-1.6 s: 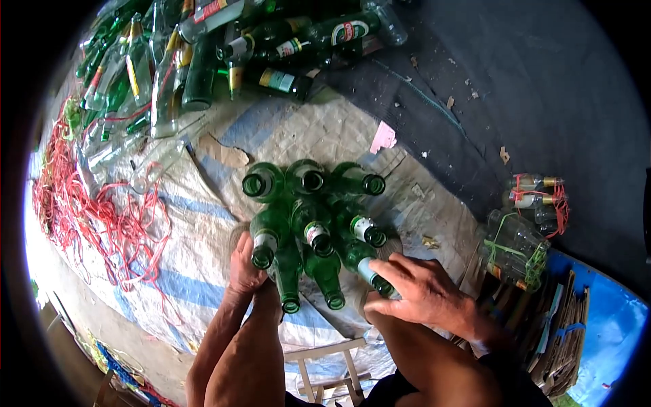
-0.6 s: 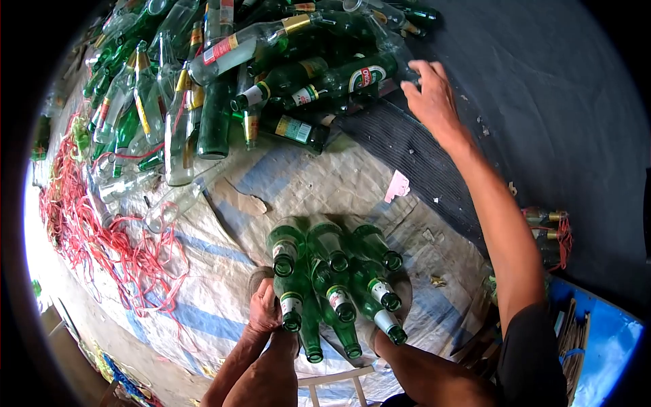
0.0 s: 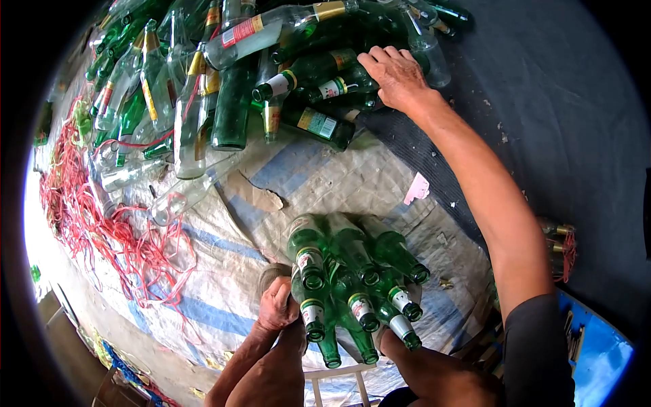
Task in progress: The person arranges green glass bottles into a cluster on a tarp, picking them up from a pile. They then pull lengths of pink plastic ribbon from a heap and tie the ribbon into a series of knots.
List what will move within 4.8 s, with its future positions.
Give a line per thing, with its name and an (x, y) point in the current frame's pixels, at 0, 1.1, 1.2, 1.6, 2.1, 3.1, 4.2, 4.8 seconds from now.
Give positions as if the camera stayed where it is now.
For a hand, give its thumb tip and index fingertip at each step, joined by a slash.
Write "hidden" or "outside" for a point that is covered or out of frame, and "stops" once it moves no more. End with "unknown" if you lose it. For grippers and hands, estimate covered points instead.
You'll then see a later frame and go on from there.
green beer bottle with white label: (364, 79) (469, 259) (461, 267) stops
clear glass bottle: (428, 53) (428, 53) (428, 53) (428, 53) (428, 53) (413, 48) (445, 82) (344, 155)
right hand: (385, 83)/(363, 58) (449, 266)/(465, 250) (441, 273)/(455, 259) (441, 272)/(456, 261) (442, 276)/(470, 252) (412, 53)/(417, 31) (446, 72)/(451, 61) (341, 175)/(357, 147)

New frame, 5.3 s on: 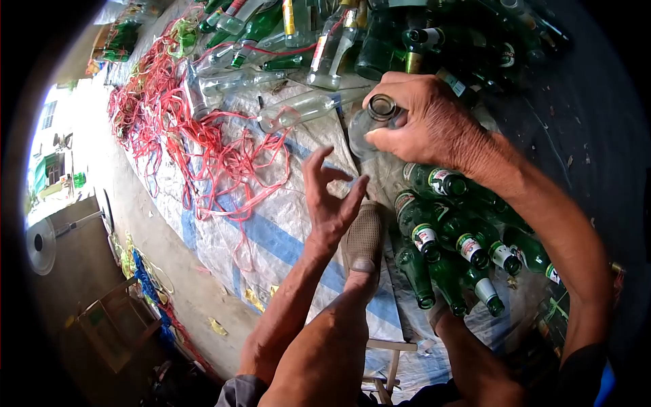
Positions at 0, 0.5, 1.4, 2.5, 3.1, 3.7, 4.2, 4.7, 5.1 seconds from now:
clear glass bottle: (372, 122) (280, 133) (262, 67) (276, 72) stops
length of pink plastic ribbon: hidden hidden hidden (267, 152) (263, 219) (230, 285) (197, 348) (143, 381) outside
left hand: (362, 180)/(333, 150) (321, 141)/(281, 123) (298, 72)/(267, 66) (276, 174)/(266, 162) (285, 232)/(284, 226) (251, 294)/(250, 294) (208, 356)/(208, 356) (145, 390)/(144, 386) outside
right hand: (380, 130)/(382, 109) (385, 124)/(383, 96) (511, 187)/(506, 168) (532, 234)/(524, 218) (540, 328)/(535, 320) outside outside unknown

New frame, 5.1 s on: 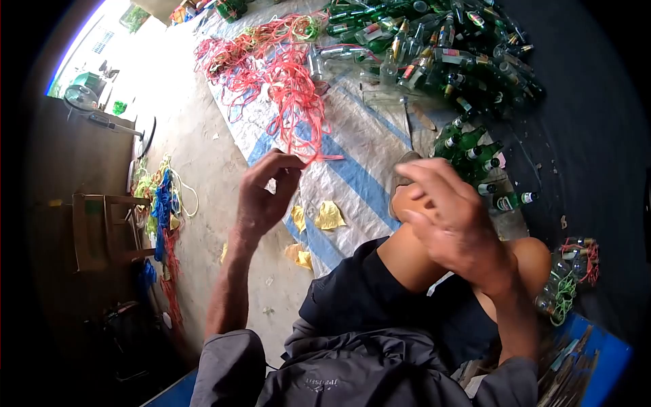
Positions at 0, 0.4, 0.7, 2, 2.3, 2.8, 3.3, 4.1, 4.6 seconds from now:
length of pink plastic ribbon: (308, 161) (334, 200) (334, 172) (389, 102) (385, 96) (408, 132) (412, 135) (413, 148) (405, 144)
left hand: (293, 172)/(299, 167) (319, 204)/(325, 199) (298, 155)/(301, 151) (252, 86)/(253, 88) (272, 115)/(267, 105) (325, 159)/(320, 149) (408, 153)/(410, 152) (386, 167)/(389, 162) (387, 174)/(387, 166)
right hand: (415, 216)/(405, 173) (340, 204)/(341, 199) (364, 189)/(368, 191) (475, 99)/(459, 105) (467, 97)/(450, 105) (465, 103)/(448, 107) (454, 102)/(440, 106) (465, 97)/(452, 97) (454, 108)/(441, 110)

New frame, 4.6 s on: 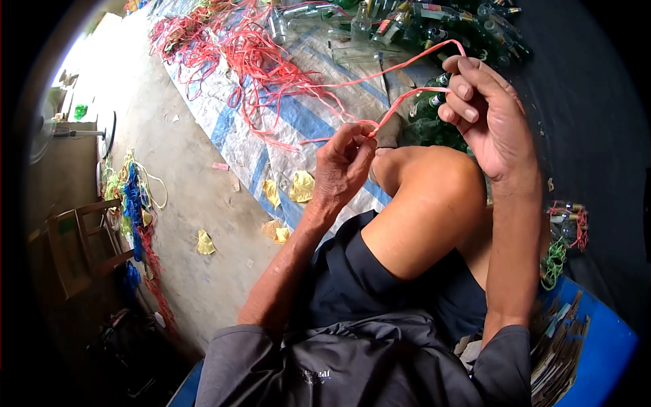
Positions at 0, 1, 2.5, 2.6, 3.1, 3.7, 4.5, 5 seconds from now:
length of pink plastic ribbon: (395, 107) (345, 115) (361, 126) (360, 132) (396, 135) (400, 196) (370, 153) (397, 151)
left hand: (371, 142)/(370, 133) (324, 126)/(344, 132) (401, 176)/(402, 162) (404, 180)/(404, 166) (298, 135)/(307, 134) (287, 104)/(290, 109) (288, 72)/(284, 73) (267, 76)/(263, 72)
right hand: (465, 65)/(446, 65) (364, 134)/(352, 116) (363, 156)/(383, 142) (369, 155)/(388, 154) (424, 165)/(408, 167) (488, 279)/(468, 272) (543, 309)/(524, 282) (556, 310)/(541, 274)

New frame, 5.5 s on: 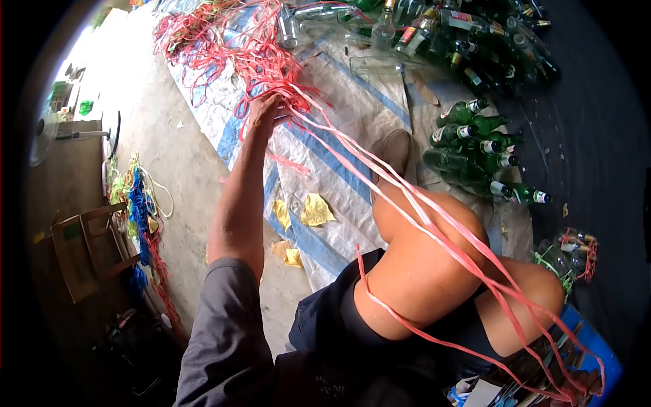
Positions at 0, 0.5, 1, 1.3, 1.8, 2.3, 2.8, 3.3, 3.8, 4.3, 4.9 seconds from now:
length of pink plastic ribbon: (437, 224) (534, 246) (554, 341) (543, 344) (528, 356) (514, 345) (506, 348) (505, 344) (505, 343) (527, 341) (535, 342)
left hand: (280, 92)/(286, 93) (363, 147)/(367, 134) (531, 369)/(539, 345) (524, 358)/(528, 345) (519, 376)/(519, 366) (512, 363)/(514, 338) (503, 354)/(502, 343) (503, 351)/(505, 344) (504, 349)/(505, 340) (519, 342)/(522, 328) (527, 342)/(521, 336)
right hand: outside/(542, 398) (589, 369)/(586, 330) (553, 356)/(558, 333) (552, 350)/(555, 334) (535, 351)/(531, 345) (523, 351)/(521, 344) (519, 362)/(518, 348) (505, 357)/(500, 339) (503, 353)/(500, 346) (545, 343)/(542, 337) (569, 337)/(570, 319)

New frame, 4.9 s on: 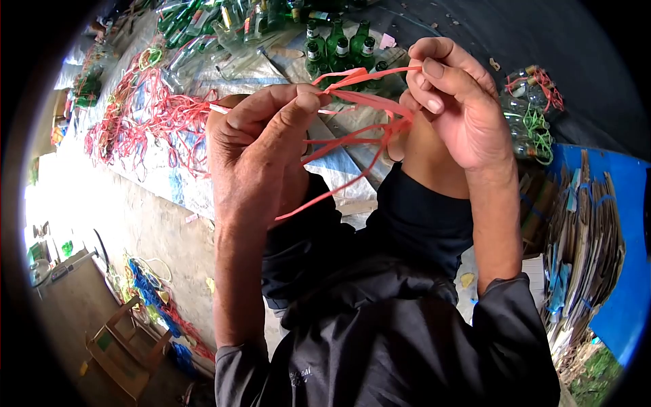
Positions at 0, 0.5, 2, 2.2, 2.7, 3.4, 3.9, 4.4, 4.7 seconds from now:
length of pink plastic ribbon: (361, 99) (352, 115) (338, 126) (335, 127) (339, 137) (340, 147) (335, 141) (342, 157) (344, 161)
left hand: (307, 96)/(320, 104) (327, 124)/(337, 117) (325, 134)/(330, 118) (356, 147)/(328, 120) (325, 143)/(333, 139) (334, 153)/(343, 156) (340, 168)/(343, 164) (327, 159)/(343, 172) (327, 158)/(338, 174)
right hand: (432, 64)/(407, 50) (384, 101)/(376, 111) (344, 136)/(343, 141) (342, 140)/(343, 133) (353, 138)/(357, 140) (348, 136)/(342, 145) (340, 151)/(346, 163) (356, 152)/(347, 153) (353, 148)/(347, 149)

